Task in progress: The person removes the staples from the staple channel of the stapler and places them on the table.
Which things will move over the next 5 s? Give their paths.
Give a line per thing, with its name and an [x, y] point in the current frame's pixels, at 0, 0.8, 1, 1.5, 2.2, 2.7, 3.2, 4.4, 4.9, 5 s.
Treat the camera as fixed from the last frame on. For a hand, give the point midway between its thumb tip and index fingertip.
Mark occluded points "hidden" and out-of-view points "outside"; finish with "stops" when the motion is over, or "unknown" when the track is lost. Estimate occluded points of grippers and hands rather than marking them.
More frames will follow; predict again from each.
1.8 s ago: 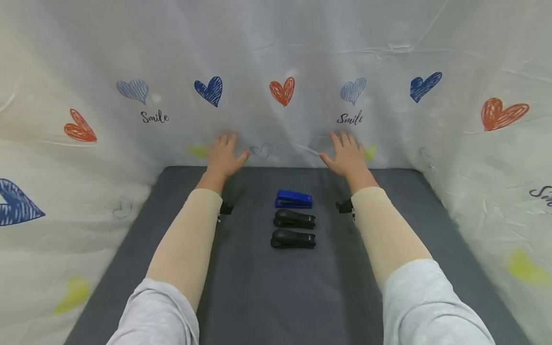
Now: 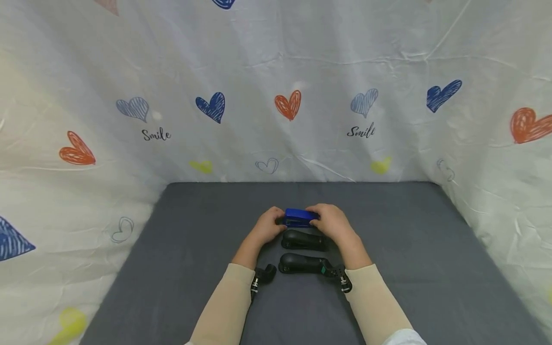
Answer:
right hand: [305, 216] [315, 211] [318, 208] [324, 211] [335, 212] [345, 209] [342, 197] [304, 218] stops

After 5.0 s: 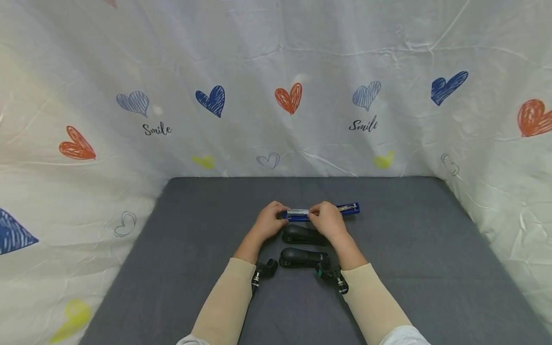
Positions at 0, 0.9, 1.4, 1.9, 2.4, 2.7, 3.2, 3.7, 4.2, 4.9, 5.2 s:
silver staple strip: [304, 212] [304, 210] [307, 204] [327, 195] [344, 193] [353, 193] [363, 198] [366, 208] [366, 215] stops
right hand: [307, 213] [302, 207] [308, 202] [330, 194] [348, 192] [358, 192] [368, 197] [370, 206] [370, 215] [372, 203] [367, 194]

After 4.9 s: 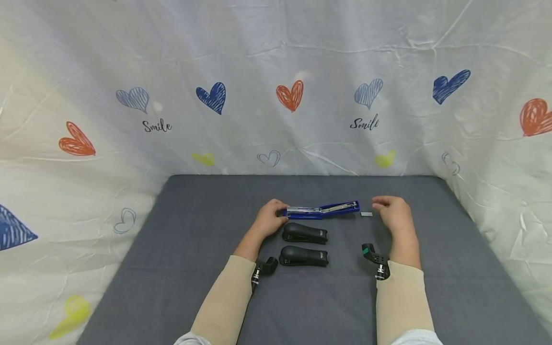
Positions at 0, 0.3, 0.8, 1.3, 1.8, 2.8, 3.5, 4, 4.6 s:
blue stapler: [309, 215] [309, 215] [309, 214] [308, 214] [305, 216] [296, 215] [297, 215] [298, 215] [302, 214]
right hand: [372, 202] [367, 193] [342, 190] [317, 196] [298, 207] [295, 214] [294, 208] [292, 205] [295, 202]

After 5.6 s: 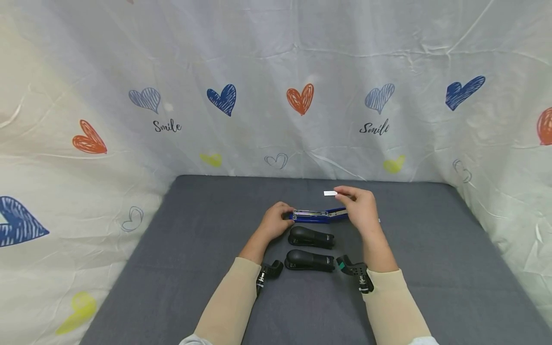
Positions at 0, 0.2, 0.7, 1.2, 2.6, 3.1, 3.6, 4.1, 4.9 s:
silver staple strip: [330, 194] [336, 191] [356, 188] [371, 191] [394, 215] [392, 220] stops
left hand: [292, 216] [292, 215] [292, 215] [293, 215] [292, 215] [293, 215] [293, 215] [292, 215] [287, 227]
right hand: [334, 193] [342, 190] [360, 187] [376, 189] [401, 215] [400, 219] [398, 219] [400, 217] [374, 192]

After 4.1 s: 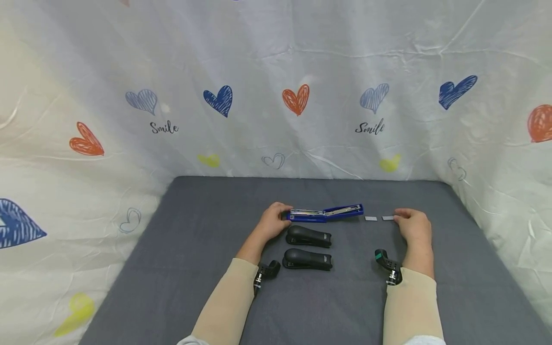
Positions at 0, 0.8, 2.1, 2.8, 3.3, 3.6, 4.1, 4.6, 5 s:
black stapler: [309, 237] [309, 237] [291, 233] [299, 237] [307, 238] stops
left hand: [290, 215] [284, 227] [291, 240] stops
right hand: [396, 215] [370, 191] [288, 233] [292, 227] [309, 220] [322, 218] [335, 218] [354, 222] [362, 230]

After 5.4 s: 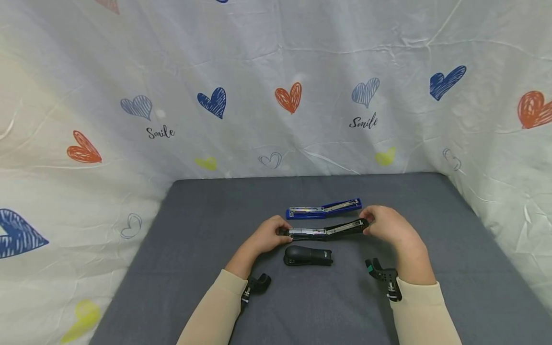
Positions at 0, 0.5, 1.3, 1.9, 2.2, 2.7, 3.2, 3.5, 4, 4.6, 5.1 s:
silver staple strip: hidden hidden [305, 231] [305, 231] [305, 231] [305, 231] [305, 230] [304, 229] [306, 227] [315, 218] [328, 212]
right hand: [361, 227] [356, 216] [330, 219] [313, 230] [312, 235] [309, 239] [306, 231] [305, 228] [307, 225] [318, 216] [332, 211]

